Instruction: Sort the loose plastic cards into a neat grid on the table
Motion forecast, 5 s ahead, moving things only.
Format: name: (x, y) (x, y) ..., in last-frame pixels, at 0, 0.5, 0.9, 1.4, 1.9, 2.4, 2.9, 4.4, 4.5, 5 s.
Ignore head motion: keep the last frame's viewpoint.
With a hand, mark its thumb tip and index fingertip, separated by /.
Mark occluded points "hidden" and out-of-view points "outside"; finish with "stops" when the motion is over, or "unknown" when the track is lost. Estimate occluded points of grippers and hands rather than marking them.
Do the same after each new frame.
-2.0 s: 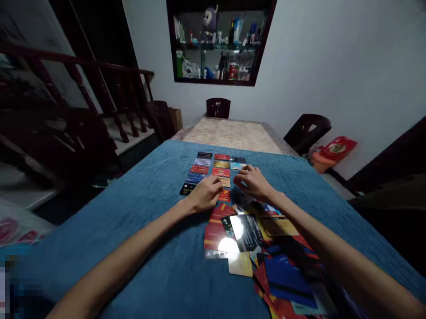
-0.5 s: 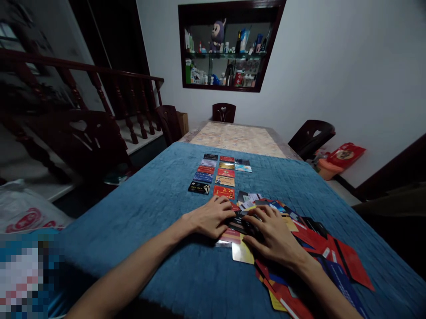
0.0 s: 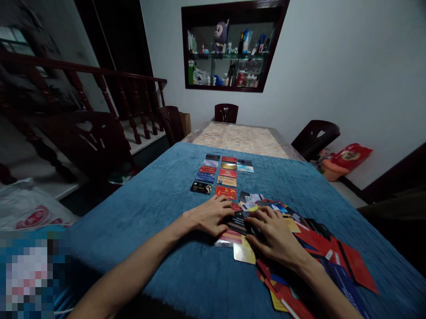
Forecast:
black card with white text: (238, 222) (237, 222) (238, 218) (235, 210) (234, 208) (234, 208) (234, 208) (232, 189) (231, 187) (222, 170)
left hand: (226, 228)/(231, 222) (224, 229)/(228, 222) (227, 221)/(227, 224) (223, 210)/(230, 213) (222, 210)/(232, 211) (221, 207)/(230, 206) (222, 206)/(232, 205) (222, 197)/(229, 182) (221, 194)/(228, 179) (214, 177)/(220, 166)
right hand: (247, 233)/(243, 222) (245, 234)/(242, 226) (247, 226)/(242, 223) (251, 214)/(243, 210) (250, 214)/(241, 207) (248, 214)/(241, 204) (246, 213)/(242, 203) (241, 196)/(239, 185) (240, 194)/(237, 182) (231, 179)/(228, 168)

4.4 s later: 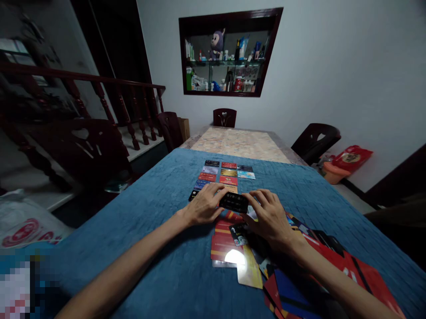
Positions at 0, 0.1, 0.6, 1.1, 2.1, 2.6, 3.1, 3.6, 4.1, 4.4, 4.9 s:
black card with white text: (234, 202) (233, 199) (223, 179) (216, 164) (214, 162) stops
left hand: (223, 208)/(230, 192) (222, 205)/(229, 189) (214, 186)/(220, 174) (209, 169)/(213, 161) (208, 165)/(210, 162) (207, 166)/(209, 165) (206, 166)/(212, 160) (209, 164)/(212, 161) (214, 181)/(219, 178) (219, 201)/(226, 198) (231, 234)/(239, 228)
right hand: (244, 208)/(241, 195) (242, 205)/(239, 192) (232, 188)/(228, 176) (224, 170)/(221, 162) (220, 165)/(217, 162) (220, 166)/(217, 163) (220, 167)/(217, 164) (224, 167)/(222, 166) (228, 184)/(228, 186) (234, 203)/(233, 204) (245, 227)/(237, 225)

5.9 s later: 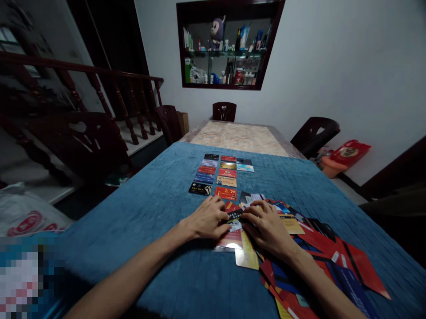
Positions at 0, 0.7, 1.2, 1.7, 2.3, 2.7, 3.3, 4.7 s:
black card with white picture: (235, 219) (228, 220) (226, 220) (225, 220) (224, 219) (223, 219) (227, 216) (249, 174)
left hand: (231, 228)/(226, 225) (226, 230)/(231, 215) (221, 230)/(224, 215) (221, 229)/(221, 217) (217, 229)/(219, 213) (213, 228)/(217, 214) (218, 224)/(221, 210) (240, 178)/(240, 172)
right hand: (243, 222)/(240, 219) (235, 227)/(229, 214) (236, 227)/(230, 215) (235, 224)/(228, 215) (233, 226)/(226, 211) (233, 229)/(227, 212) (237, 224)/(229, 209) (255, 179)/(251, 173)

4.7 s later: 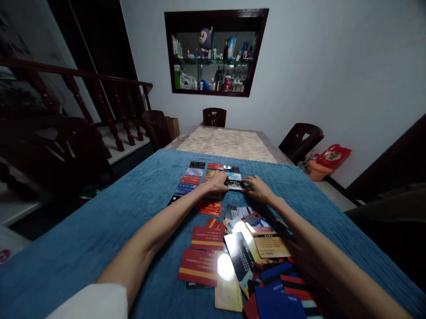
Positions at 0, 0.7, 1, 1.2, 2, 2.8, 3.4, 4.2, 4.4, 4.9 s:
left hand: (226, 189)/(227, 182) (226, 188)/(227, 185) (226, 188)/(228, 185) (226, 188)/(228, 185) (218, 198)/(220, 200) (202, 234)/(205, 234) (199, 246)/(202, 239) (199, 250)/(200, 241) (198, 248)/(198, 244) (199, 236)/(198, 243)
right hand: (242, 189)/(238, 183) (240, 189)/(238, 185) (240, 189)/(238, 185) (240, 189)/(239, 185) (243, 189)/(241, 184) (225, 222)/(221, 221) (219, 249)/(212, 237) (216, 250)/(211, 240) (216, 252)/(212, 242) (223, 237)/(214, 236)

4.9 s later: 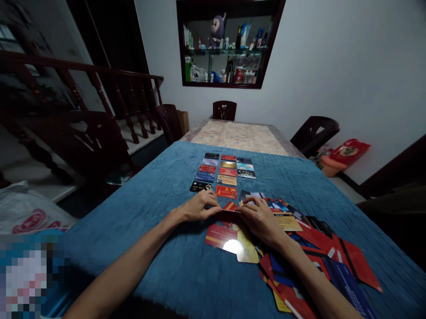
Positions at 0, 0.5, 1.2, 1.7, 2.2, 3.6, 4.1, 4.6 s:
red card with gold stripes: (230, 211) (230, 204) (229, 203) (229, 201) (230, 200) (209, 166) stops
left hand: (222, 210)/(220, 216) (219, 204)/(221, 206) (215, 200)/(223, 196) (215, 197)/(222, 193) (216, 201)/(224, 192) (201, 168)/(204, 167) (201, 170)/(202, 171) (199, 170)/(201, 172)
right hand: (241, 212)/(233, 212) (243, 208)/(234, 201) (239, 209)/(233, 197) (240, 207)/(235, 194) (242, 205)/(238, 194) (216, 171)/(215, 166) (215, 172)/(216, 170) (214, 173)/(214, 171)

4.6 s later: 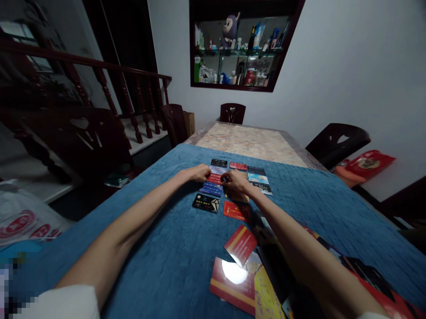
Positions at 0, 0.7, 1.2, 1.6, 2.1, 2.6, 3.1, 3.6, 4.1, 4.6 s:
gold card with black stripe: (347, 294) (347, 294) (347, 294) (347, 294) (347, 294) (347, 294) (339, 288) (341, 287) (353, 294) (352, 282)
left hand: (204, 179)/(207, 181) (204, 179)/(207, 181) (206, 177)/(208, 179) (212, 175)/(214, 178) (235, 202)/(239, 205) (292, 249)/(290, 250) (313, 278)/(302, 264) (311, 279)/(300, 267) (307, 260)/(304, 262) (297, 246)/(299, 253)
right hand: (221, 183)/(221, 181) (224, 183)/(222, 182) (234, 180)/(226, 177) (251, 184)/(248, 186) (293, 221)/(286, 223) (330, 253)/(318, 248) (327, 271)/(317, 250) (328, 275)/(317, 256) (338, 268)/(321, 257) (341, 261)/(331, 260)

